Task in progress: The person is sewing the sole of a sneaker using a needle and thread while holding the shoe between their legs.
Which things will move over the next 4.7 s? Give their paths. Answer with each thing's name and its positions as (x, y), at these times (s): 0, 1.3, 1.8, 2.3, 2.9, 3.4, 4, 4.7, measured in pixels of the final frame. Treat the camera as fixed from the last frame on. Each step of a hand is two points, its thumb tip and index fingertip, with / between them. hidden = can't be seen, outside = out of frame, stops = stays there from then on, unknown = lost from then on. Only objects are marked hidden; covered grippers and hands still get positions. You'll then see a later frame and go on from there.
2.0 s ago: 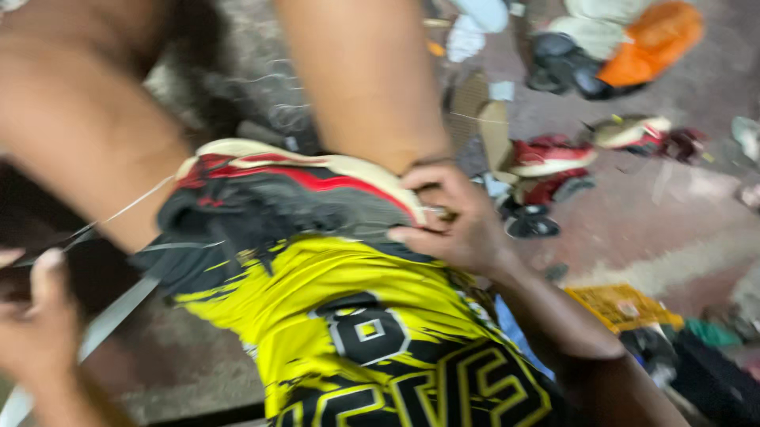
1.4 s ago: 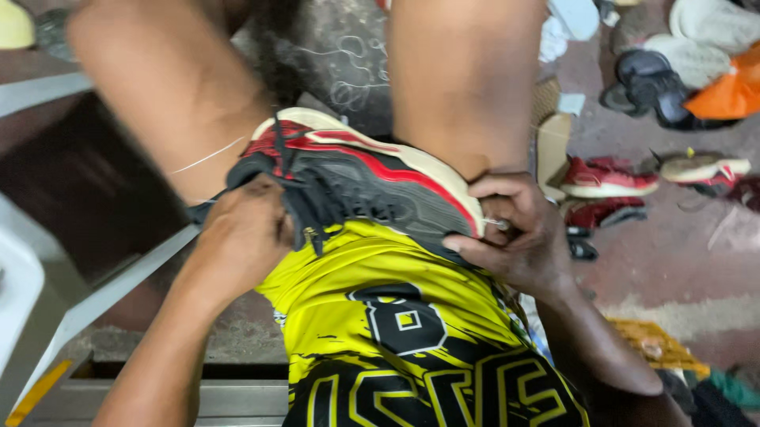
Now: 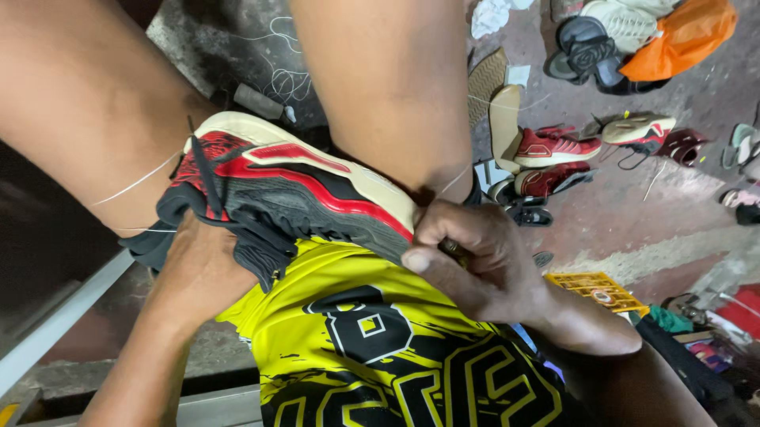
black and red sneaker with cream sole: (285, 192) (335, 175) (327, 171) (312, 172) (290, 163) (292, 171) (321, 192) (305, 194)
brass-handled stitching awl: (454, 250) (545, 249) hidden hidden hidden hidden (459, 233) hidden
white sewing thread: (133, 186) (462, 181) (462, 181) (462, 181) (462, 181) (462, 181) (154, 199) (136, 190)
left hand: (276, 232)/(275, 198) (441, 252)/(436, 193) (438, 249)/(434, 193) (430, 247)/(426, 189) (422, 237)/(418, 186) (419, 239)/(416, 187) (245, 223)/(211, 217) (303, 261)/(326, 202)
right hand: (408, 253)/(433, 259) (500, 244)/(484, 220) (484, 250)/(458, 220) (497, 265)/(460, 216) (471, 250)/(445, 214) (451, 237)/(452, 224) (481, 244)/(458, 222) (458, 266)/(451, 252)

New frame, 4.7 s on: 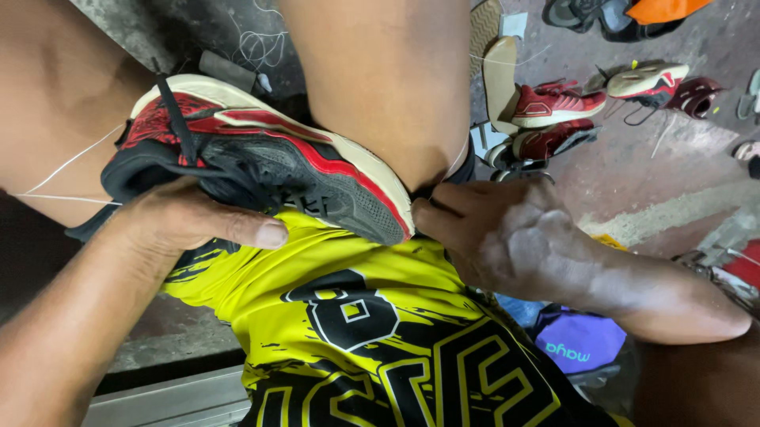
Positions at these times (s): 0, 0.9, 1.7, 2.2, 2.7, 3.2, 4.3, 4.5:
black and red sneaker with cream sole: (261, 164) (248, 153) (240, 159) (244, 153) (231, 153) (215, 152) (246, 146) (252, 146)
brass-handled stitching awl: hidden hidden (422, 216) (445, 211) (469, 205) (495, 199) stops
white sewing thread: (65, 166) (73, 157) (59, 151) (55, 146) (67, 164) (192, 162) (205, 221) (252, 198)
left hand: (265, 239)/(293, 173) (295, 241)/(323, 180) (259, 248)/(294, 172) (254, 229)/(293, 163) (186, 183)/(197, 195) (181, 231)/(123, 185) (111, 236)/(126, 242) (210, 211)/(222, 215)
right hand: (439, 239)/(430, 223) (407, 229)/(399, 205) (416, 225)/(421, 215) (423, 221)/(417, 212) (371, 252)/(311, 204) (267, 223)/(258, 219) (315, 239)/(287, 231) (309, 256)/(285, 240)

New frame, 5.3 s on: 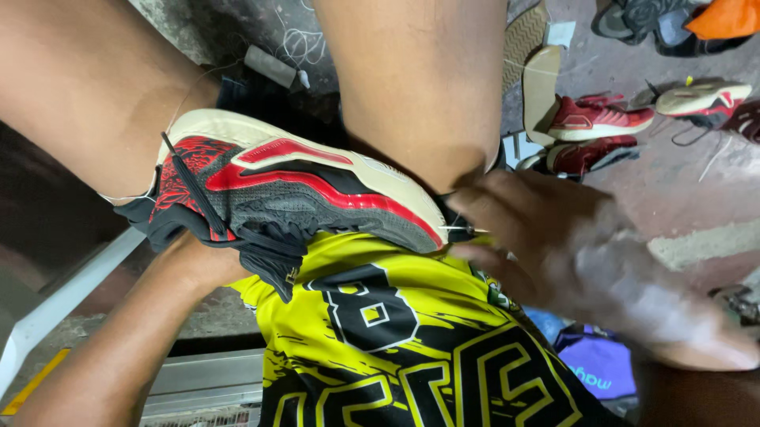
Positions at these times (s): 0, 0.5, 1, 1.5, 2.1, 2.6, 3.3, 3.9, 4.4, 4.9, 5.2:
black and red sneaker with cream sole: (291, 190) (291, 188) (283, 183) (285, 176) (276, 174) (273, 171) (289, 173) (286, 170) (284, 173) (290, 173) (305, 180)
brass-handled stitching awl: (475, 231) (453, 217) hidden hidden hidden hidden hidden hidden hidden hidden hidden
white sewing thread: (131, 196) (125, 204) (121, 207) (121, 196) (109, 193) (105, 198) (477, 197) (445, 219) (461, 224) (464, 220) (470, 228)
left hand: (283, 237)/(294, 217) (290, 236)/(297, 224) (287, 232)/(295, 213) (279, 226)/(287, 199) (278, 227)/(289, 200) (281, 217)/(293, 188) (274, 219)/(285, 191) (268, 220)/(279, 192) (266, 223)/(275, 193) (201, 219)/(198, 207) (454, 260)/(451, 230)
right hand: (458, 254)/(464, 204) (484, 253)/(480, 242) (454, 225)/(454, 220) (458, 231)/(455, 225) (432, 227)/(436, 212) (454, 228)/(443, 207) (460, 224)/(527, 202) (468, 233)/(475, 210) (473, 231)/(518, 210) (481, 239)/(528, 214) (474, 259)/(512, 226)

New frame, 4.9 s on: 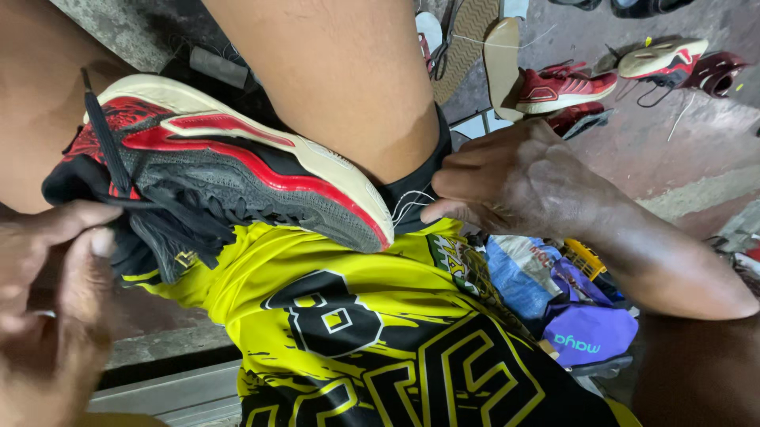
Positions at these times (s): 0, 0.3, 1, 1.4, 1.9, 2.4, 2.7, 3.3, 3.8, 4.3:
black and red sneaker with cream sole: (220, 172) (207, 176) (196, 170) (200, 166) (204, 168) (208, 167) (200, 165) (199, 159) (182, 170) (217, 181)
brass-handled stitching awl: hidden hidden (470, 221) (467, 203) (459, 213) (457, 214) (554, 49) (500, 154) (457, 238) (408, 225)
white sewing thread: (411, 204) (409, 211) (385, 230) (397, 226) (395, 230) (401, 255) (424, 163) (425, 185) (381, 233) (396, 222)
left hand: (120, 229)/(117, 217) (389, 246)/(380, 215) (362, 250)/(379, 206) (376, 236)/(379, 197) (359, 220)/(371, 164) (397, 264)/(409, 151) (401, 264)/(390, 143) (414, 251)/(400, 115) (399, 250)/(374, 119) (155, 243)/(139, 234)
right hand: (430, 222)/(476, 192) (421, 244)/(459, 206) (413, 243)/(419, 221) (423, 228)/(429, 225) (401, 240)/(409, 228) (394, 243)/(404, 229) (516, 62)/(517, 64) (521, 80)/(502, 67) (439, 216)/(423, 168) (362, 269)/(368, 180)

